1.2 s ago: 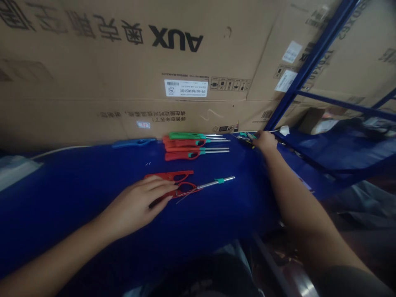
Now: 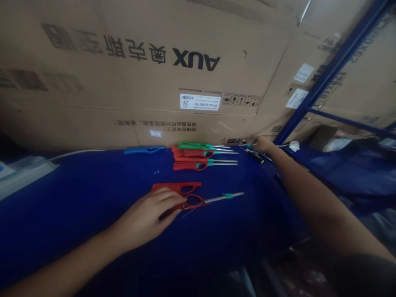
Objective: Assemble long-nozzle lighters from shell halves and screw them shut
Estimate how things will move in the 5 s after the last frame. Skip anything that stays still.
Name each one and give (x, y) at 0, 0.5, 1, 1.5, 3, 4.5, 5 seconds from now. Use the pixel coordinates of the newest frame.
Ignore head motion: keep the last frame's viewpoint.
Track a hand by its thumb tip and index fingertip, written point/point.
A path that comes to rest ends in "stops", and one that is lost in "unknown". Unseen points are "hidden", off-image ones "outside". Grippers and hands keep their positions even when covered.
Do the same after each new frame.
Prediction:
small green plastic trigger: (249, 145) (224, 161) (214, 175) (212, 177) (197, 192) (191, 206) (191, 206)
right hand: (248, 146)/(251, 143) (226, 164)/(221, 161) (216, 174)/(218, 181) (213, 177)/(221, 181) (205, 195)/(206, 196) (201, 208)/(200, 209) (201, 208)/(198, 212)

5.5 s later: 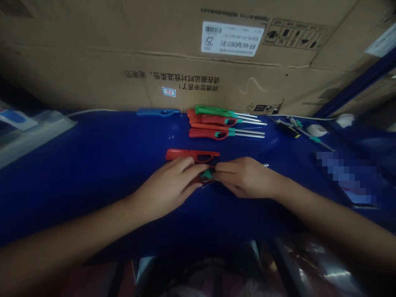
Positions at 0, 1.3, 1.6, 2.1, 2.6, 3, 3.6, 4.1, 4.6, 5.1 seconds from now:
open red lighter body with metal nozzle: (207, 177) (207, 177) (209, 177) (210, 176) (213, 175) stops
left hand: (200, 183)/(208, 169) (194, 184)/(208, 176) (200, 183)/(208, 177) (201, 183)/(209, 182) (200, 184)/(212, 182) (199, 185)/(216, 182) (201, 187)/(211, 186) (202, 185)/(212, 186) (199, 181)/(210, 182) (196, 179)/(209, 178)
right hand: (220, 179)/(216, 181) (213, 177)/(215, 178) (220, 184)/(211, 180) (221, 179)/(218, 180) (223, 173)/(214, 164) (225, 175)/(217, 174) (226, 178)/(223, 184) (225, 177)/(221, 182) (226, 175)/(214, 168) (278, 126)/(282, 121)

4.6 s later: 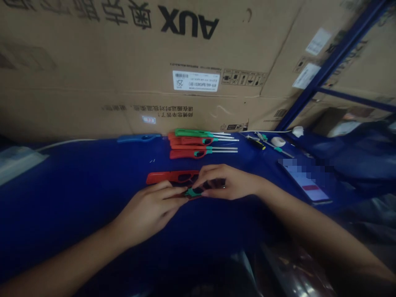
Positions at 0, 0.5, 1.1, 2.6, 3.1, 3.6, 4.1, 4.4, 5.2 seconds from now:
open red lighter body with metal nozzle: (194, 192) (193, 192) (194, 191) (187, 198) (187, 198) (187, 197) (188, 197) (189, 197) (193, 198)
small white plastic part: hidden hidden hidden (183, 182) (178, 179) (178, 178) (180, 182) (182, 185) (187, 197)
left hand: (180, 202)/(191, 202) (177, 201)/(189, 198) (177, 202)/(188, 197) (183, 193)/(190, 187) (179, 187)/(181, 181) (179, 186)/(178, 178) (180, 189)/(181, 182) (181, 190)/(184, 183) (184, 200)/(189, 194)
right hand: (204, 193)/(193, 188) (249, 141)/(251, 136) (251, 144)/(253, 136) (187, 194)/(191, 188) (189, 195)/(184, 197) (190, 200)/(188, 198) (192, 197)/(190, 198) (194, 196)/(191, 198) (192, 193)/(194, 194)

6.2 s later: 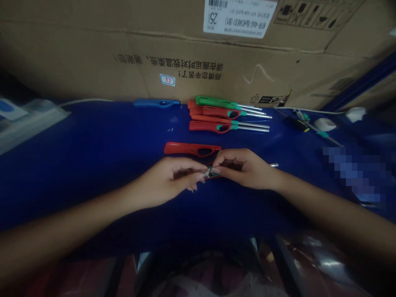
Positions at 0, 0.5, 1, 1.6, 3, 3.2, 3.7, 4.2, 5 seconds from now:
left hand: (205, 176)/(210, 171) (206, 177)/(211, 172) (206, 176)/(212, 172) (207, 173)/(210, 173) (206, 175)/(209, 175) (206, 173)/(206, 176) (205, 173)/(206, 180) (206, 171)/(203, 180) (202, 175)/(198, 172)
right hand: (213, 171)/(213, 173) (213, 173)/(211, 174) (212, 173)/(211, 175) (213, 167)/(214, 170) (215, 168)/(214, 170) (215, 166)/(215, 167) (214, 166)/(214, 169) (213, 164)/(215, 166) (215, 160)/(212, 162)

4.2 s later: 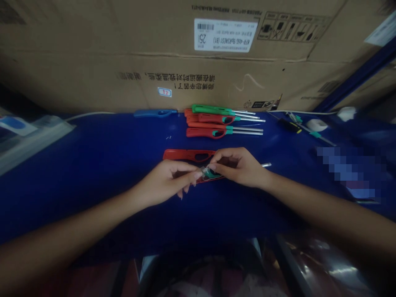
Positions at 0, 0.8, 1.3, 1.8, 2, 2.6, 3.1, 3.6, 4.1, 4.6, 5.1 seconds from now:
small white plastic part: (205, 171) (202, 175) (199, 178) (198, 179) (198, 180) (198, 181) (198, 181) hidden hidden hidden hidden
left hand: (203, 175)/(201, 184) (199, 179)/(196, 177) (193, 182)/(193, 179) (191, 184)/(193, 182) (191, 183)/(190, 186) (189, 186)/(193, 187) (189, 184)/(192, 186) (195, 194)/(208, 180) (196, 191)/(210, 182) (194, 185)/(210, 183) (195, 185)/(211, 181)
right hand: (208, 169)/(211, 170) (211, 165)/(209, 166) (211, 164)/(209, 165) (215, 178)/(201, 174) (215, 191)/(197, 181) (215, 192)/(196, 182) (216, 192)/(198, 180) (220, 179)/(215, 179) (219, 177)/(215, 180) (219, 178)/(215, 183) (223, 182)/(219, 182)

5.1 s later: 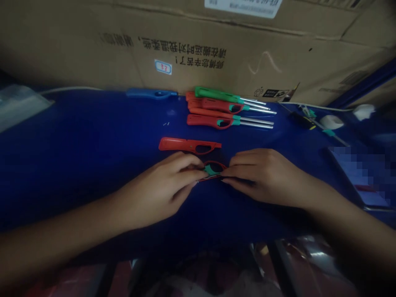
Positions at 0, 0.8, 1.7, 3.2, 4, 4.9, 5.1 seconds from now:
left hand: (194, 181)/(213, 178) (194, 182)/(210, 180) (192, 184)/(217, 184) (196, 183)/(213, 181) (195, 183)/(219, 183) (192, 184)/(215, 186) (193, 184)/(214, 186)
right hand: (227, 180)/(221, 180) (225, 190)/(214, 188) (224, 190)/(219, 190) (225, 189)/(224, 192) (226, 188)/(222, 188) (221, 195)/(214, 191) (220, 196)/(213, 190)

